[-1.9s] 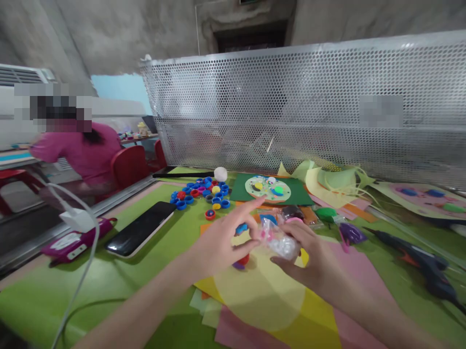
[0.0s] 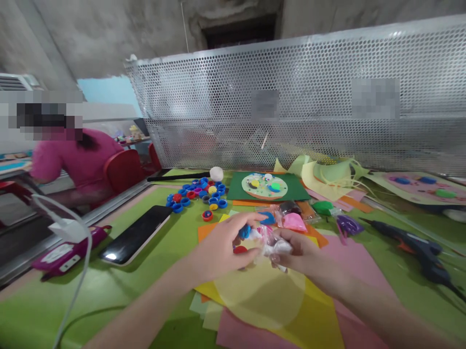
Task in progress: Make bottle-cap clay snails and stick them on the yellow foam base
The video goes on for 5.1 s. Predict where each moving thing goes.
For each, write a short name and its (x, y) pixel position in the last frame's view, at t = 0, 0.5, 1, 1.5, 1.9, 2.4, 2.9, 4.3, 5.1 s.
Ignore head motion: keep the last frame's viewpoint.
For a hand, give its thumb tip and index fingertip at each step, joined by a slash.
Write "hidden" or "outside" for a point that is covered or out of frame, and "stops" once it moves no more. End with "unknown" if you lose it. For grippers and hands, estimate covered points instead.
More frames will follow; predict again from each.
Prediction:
clear bag of white clay: (275, 246) (276, 250) (277, 255) (273, 245) (277, 255) (274, 261) (286, 284) (314, 222) (314, 222)
lump of blue clay: (245, 232) (250, 244) (253, 259) (230, 219) (246, 244) (242, 241) (252, 255) (252, 238) (265, 243)
left hand: (254, 247)/(263, 221) (260, 256)/(271, 211) (262, 262)/(275, 215) (245, 214)/(247, 214) (267, 249)/(258, 261) (264, 240)/(252, 257) (274, 258)/(265, 275) (264, 246)/(248, 240) (268, 253)/(263, 214)
right hand: (268, 257)/(270, 245) (267, 255)/(269, 248) (265, 264)/(267, 254) (273, 238)/(268, 239) (271, 242)/(268, 245) (282, 237)/(271, 250) (276, 248)/(280, 273) (324, 212)/(329, 208) (269, 251)/(263, 236)

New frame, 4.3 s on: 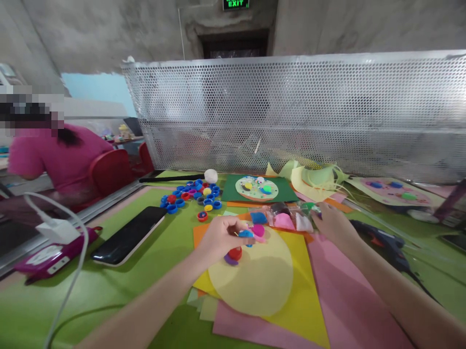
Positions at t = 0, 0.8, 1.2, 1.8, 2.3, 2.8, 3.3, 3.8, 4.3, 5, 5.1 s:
lump of blue clay: (246, 236) (258, 240) (266, 234) (270, 235) (269, 243) (270, 249) (269, 248) (269, 245) (268, 237) (273, 244) (274, 256)
left hand: (257, 242)/(243, 238) (261, 249)/(256, 213) (264, 242)/(254, 215) (266, 239)/(256, 222) (271, 248)/(254, 211) (273, 250)/(253, 214) (276, 259)/(259, 214) (274, 253)/(254, 211) (267, 236)/(249, 212) (273, 248)/(246, 213) (279, 264)/(252, 218)
right hand: (310, 213)/(315, 209) (262, 247)/(256, 233) (277, 221)/(285, 226) (281, 222)/(277, 226) (274, 235)/(266, 236) (272, 242)/(262, 242) (271, 251)/(257, 240) (273, 248)/(260, 226) (274, 243)/(265, 214) (271, 251)/(264, 224) (266, 261)/(257, 245)

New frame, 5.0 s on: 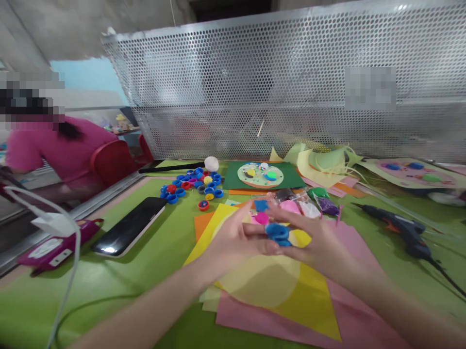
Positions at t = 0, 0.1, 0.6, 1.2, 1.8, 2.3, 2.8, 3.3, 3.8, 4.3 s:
lump of blue clay: (277, 234) (279, 246) (276, 225) (276, 245) (280, 244) (272, 235) (273, 238) (274, 254) (271, 253) (257, 247)
left hand: (278, 239)/(247, 200) (285, 256)/(255, 206) (274, 226)/(240, 198) (275, 242)/(237, 198) (290, 258)/(250, 200) (278, 236)/(253, 202) (272, 223)/(284, 237) (299, 286)/(275, 240) (277, 242)/(266, 272) (283, 253)/(265, 280)
right hand: (276, 241)/(268, 213) (270, 252)/(260, 235) (282, 236)/(274, 203) (278, 241)/(261, 224) (276, 241)/(266, 234) (281, 255)/(270, 209) (276, 241)/(264, 220) (273, 246)/(264, 215) (292, 245)/(263, 223) (286, 238)/(262, 224)

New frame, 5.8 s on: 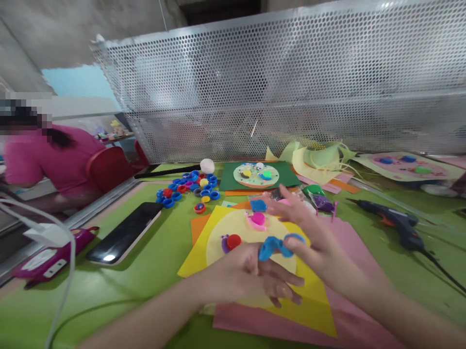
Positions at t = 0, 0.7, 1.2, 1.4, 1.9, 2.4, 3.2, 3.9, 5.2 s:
lump of blue clay: (275, 246) (270, 250) (267, 260) (258, 282) (272, 253) (279, 251) (273, 253) (277, 250) (267, 232)
left hand: (295, 284)/(303, 265) (291, 281)/(293, 253) (246, 221)/(287, 226) (233, 209)/(286, 226) (266, 288)/(263, 207) (265, 253)/(283, 247) (280, 261)/(282, 256) (283, 255)/(285, 242) (258, 229)/(259, 236)
right hand: (278, 232)/(269, 207) (269, 239)/(260, 215) (266, 253)/(257, 219) (252, 299)/(244, 238) (264, 258)/(262, 233) (263, 257)/(258, 227) (267, 254)/(265, 246) (267, 250)/(266, 216) (277, 236)/(271, 235)

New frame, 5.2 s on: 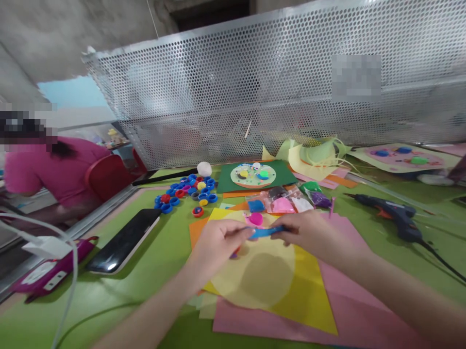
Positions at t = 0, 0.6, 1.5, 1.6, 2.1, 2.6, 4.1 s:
lump of blue clay: (264, 233) (263, 241) (252, 229) (260, 235) (264, 236) (268, 243) (265, 210)
left hand: (255, 230)/(256, 238) (259, 234)/(259, 254) (244, 208)/(264, 216) (255, 218)/(276, 222) (267, 236)/(277, 236) (265, 244)/(263, 246) (262, 240)/(266, 219)
right hand: (275, 236)/(269, 235) (275, 238)/(266, 237) (273, 234)/(263, 212) (266, 250)/(258, 217) (274, 237)/(258, 225) (272, 242)/(261, 228) (281, 210)/(277, 196)

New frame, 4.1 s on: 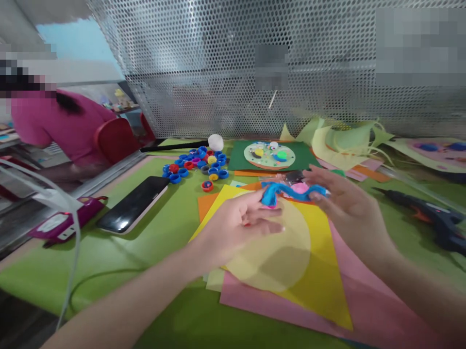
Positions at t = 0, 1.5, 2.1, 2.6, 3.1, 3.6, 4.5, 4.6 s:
lump of blue clay: (290, 192) (287, 230) (301, 207) (295, 224) (287, 229) (301, 234) (284, 223) (290, 227)
left hand: (287, 225)/(290, 202) (298, 245)/(295, 242) (295, 233)/(298, 227) (304, 249)/(302, 225) (306, 243)/(308, 234) (322, 252)/(320, 251) (293, 226)/(294, 222) (292, 224)/(297, 222)
right hand: (309, 194)/(304, 177) (294, 223)/(276, 210) (314, 202)/(301, 196) (301, 215)/(294, 186) (298, 217)/(282, 203) (289, 248)/(277, 197) (291, 237)/(277, 208) (289, 235)/(278, 208)

